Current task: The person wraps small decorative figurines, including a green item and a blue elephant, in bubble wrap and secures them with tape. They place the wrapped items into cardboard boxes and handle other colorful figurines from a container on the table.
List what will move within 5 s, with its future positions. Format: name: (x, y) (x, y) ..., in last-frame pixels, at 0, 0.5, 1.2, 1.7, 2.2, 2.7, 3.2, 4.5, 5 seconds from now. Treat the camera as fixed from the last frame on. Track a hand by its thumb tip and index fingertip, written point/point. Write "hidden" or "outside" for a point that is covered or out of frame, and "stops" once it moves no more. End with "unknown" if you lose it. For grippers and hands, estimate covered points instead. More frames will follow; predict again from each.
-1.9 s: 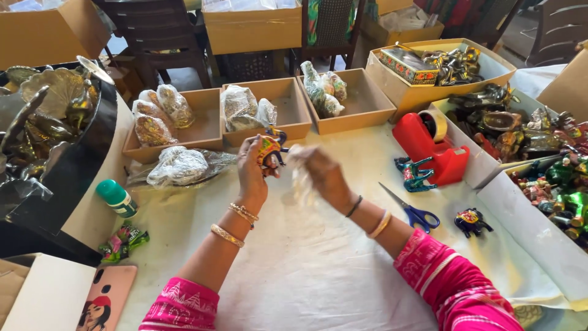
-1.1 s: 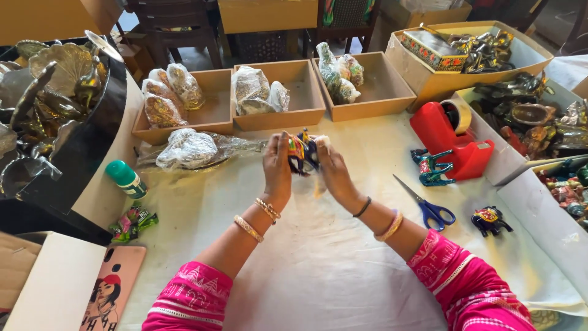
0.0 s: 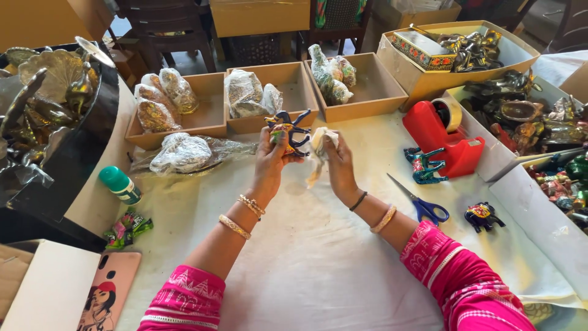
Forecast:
blue painted elephant figurine with long legs: (288, 133) (299, 145) (324, 187) (309, 190) stops
teal painted horse figurine: (424, 165) (424, 165) (383, 156) (323, 163) (294, 156) (282, 155) (274, 147) (364, 189) (355, 203)
white wiping cloth: (321, 147) (359, 134) (395, 122) (344, 116) (314, 145) (289, 161) (292, 157) (396, 166) (401, 171)
left hand: (284, 133)/(287, 131) (292, 138)/(294, 141) (334, 172)/(325, 158) (333, 171)/(328, 152) (305, 148)/(298, 136) (281, 139)/(279, 138) (264, 134)/(261, 133) (364, 196)/(364, 177) (113, 254)/(121, 242)
right hand: (326, 138)/(320, 134) (335, 141)/(339, 139) (370, 131)/(379, 117) (336, 121)/(350, 104) (333, 142)/(323, 135) (315, 168)/(294, 154) (299, 177)/(294, 173) (403, 165)/(395, 145) unknown

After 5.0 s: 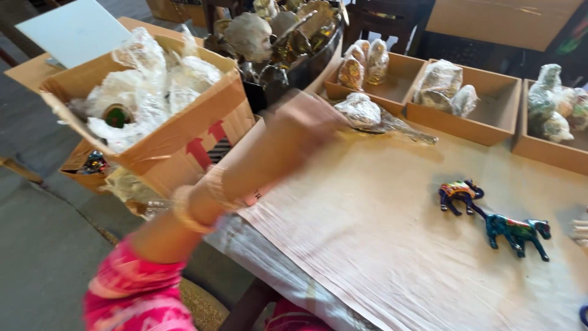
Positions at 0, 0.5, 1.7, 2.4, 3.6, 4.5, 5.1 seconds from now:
clear bubble wrap sheet: (142, 69) (142, 69) (173, 66) (365, 102) (477, 163) (440, 205) (445, 199)
left hand: (330, 131)/(337, 128) (167, 82)/(148, 31) (156, 58)/(156, 36) (120, 25)/(124, 29) (433, 158)/(444, 143) (449, 177)/(454, 144) (424, 158)/(419, 159)

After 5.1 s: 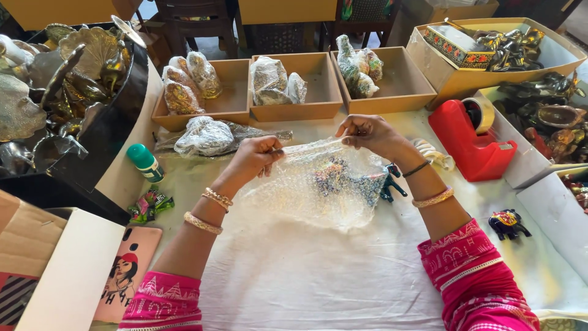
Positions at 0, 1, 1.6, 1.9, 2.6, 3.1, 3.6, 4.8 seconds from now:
blue painted elephant figurine with long legs: (333, 177) (333, 177) (333, 177) (333, 177) (333, 177) (369, 109) (304, 178) (305, 179)
clear bubble wrap sheet: (317, 184) (318, 197) (314, 182) (305, 183) (288, 194) (304, 183) (301, 191) (312, 189)
left hand: (283, 152)/(281, 156) (298, 149)/(295, 149) (298, 169)/(293, 155) (271, 157)/(274, 159) (244, 172)/(258, 173) (268, 184)/(283, 164) (270, 179)/(284, 156) (300, 160)/(297, 137)
right hand: (343, 143)/(339, 138) (319, 168)/(320, 163) (333, 145)/(338, 149) (341, 136)/(344, 141) (347, 175)/(341, 160) (389, 106)/(384, 98) (315, 170)/(304, 162) (312, 177)/(306, 159)

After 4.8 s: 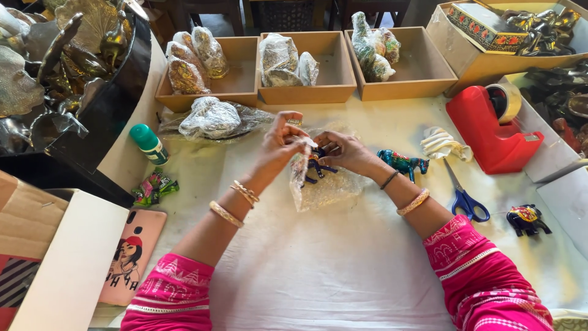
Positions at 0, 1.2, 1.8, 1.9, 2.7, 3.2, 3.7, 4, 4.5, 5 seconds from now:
left hand: (308, 144)/(306, 120) (308, 165)/(310, 153) (316, 168)/(321, 155) (316, 166)/(317, 151) (315, 168)/(313, 150) (316, 166)/(319, 156) (315, 167)/(318, 160) (315, 164)/(321, 145) (318, 171)/(317, 160) (317, 172)/(314, 154)
right hand: (320, 163)/(314, 144) (322, 158)/(329, 156) (327, 147)/(325, 126) (330, 143)/(328, 121) (333, 161)/(325, 156) (329, 159)/(330, 144) (334, 161)/(338, 153) (326, 170)/(324, 163) (322, 184)/(318, 173) (328, 166)/(321, 150)

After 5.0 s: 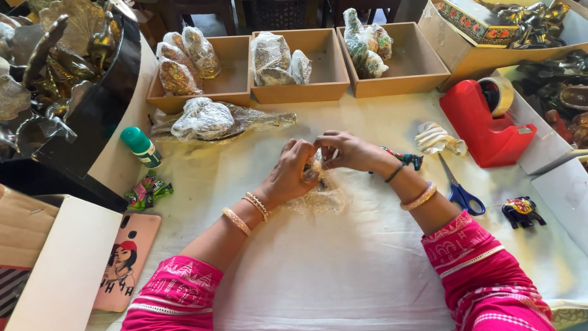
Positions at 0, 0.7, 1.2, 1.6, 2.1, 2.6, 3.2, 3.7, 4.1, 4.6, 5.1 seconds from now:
blue painted elephant figurine with long legs: (313, 168) (315, 168) (307, 174) (303, 173) (295, 176) (297, 178) (302, 174) stops
clear bubble wrap sheet: (315, 184) (314, 187) (301, 187) (303, 188) (299, 190) (309, 190) (310, 186) (317, 180) (316, 180) (307, 177) (307, 176)
left hand: (312, 173)/(309, 156) (316, 173)/(315, 155) (300, 167)/(307, 159) (299, 178)/(307, 167) (272, 185)/(290, 178) (293, 198)/(296, 192) (299, 184)/(299, 177) (304, 189)/(315, 169) (302, 191)/(319, 169) (305, 190)/(317, 161) (307, 189)/(312, 160)
right hand: (323, 168)/(315, 152) (322, 171)/(320, 161) (316, 168)/(312, 162) (312, 166)/(313, 160) (301, 186)/(308, 163) (302, 188)/(307, 158) (310, 179)/(304, 153) (328, 167)/(318, 146) (343, 196)/(322, 174) (318, 182)/(315, 178) (311, 181)/(312, 174)

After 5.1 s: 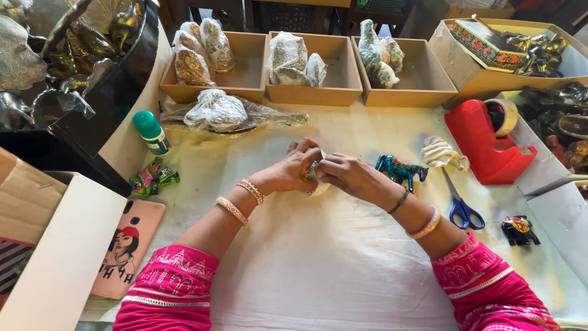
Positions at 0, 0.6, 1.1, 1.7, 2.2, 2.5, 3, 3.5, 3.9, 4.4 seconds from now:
blue painted elephant figurine with long legs: (314, 172) (315, 170) (315, 170) (320, 176) stops
left hand: (315, 190)/(322, 162) (315, 189)/(322, 165) (323, 192)/(323, 164) (322, 191)/(324, 171) (320, 192)/(323, 167) (321, 192)/(323, 169) (322, 194)/(323, 172) stops
right hand: (321, 182)/(323, 175) (319, 188)/(319, 180) (319, 174)/(330, 155) (330, 168)/(325, 159) (329, 172)/(326, 167) (328, 174)/(324, 168) (337, 168)/(325, 160) (333, 170)/(325, 164) (367, 143)/(367, 128) (530, 138)/(533, 139)

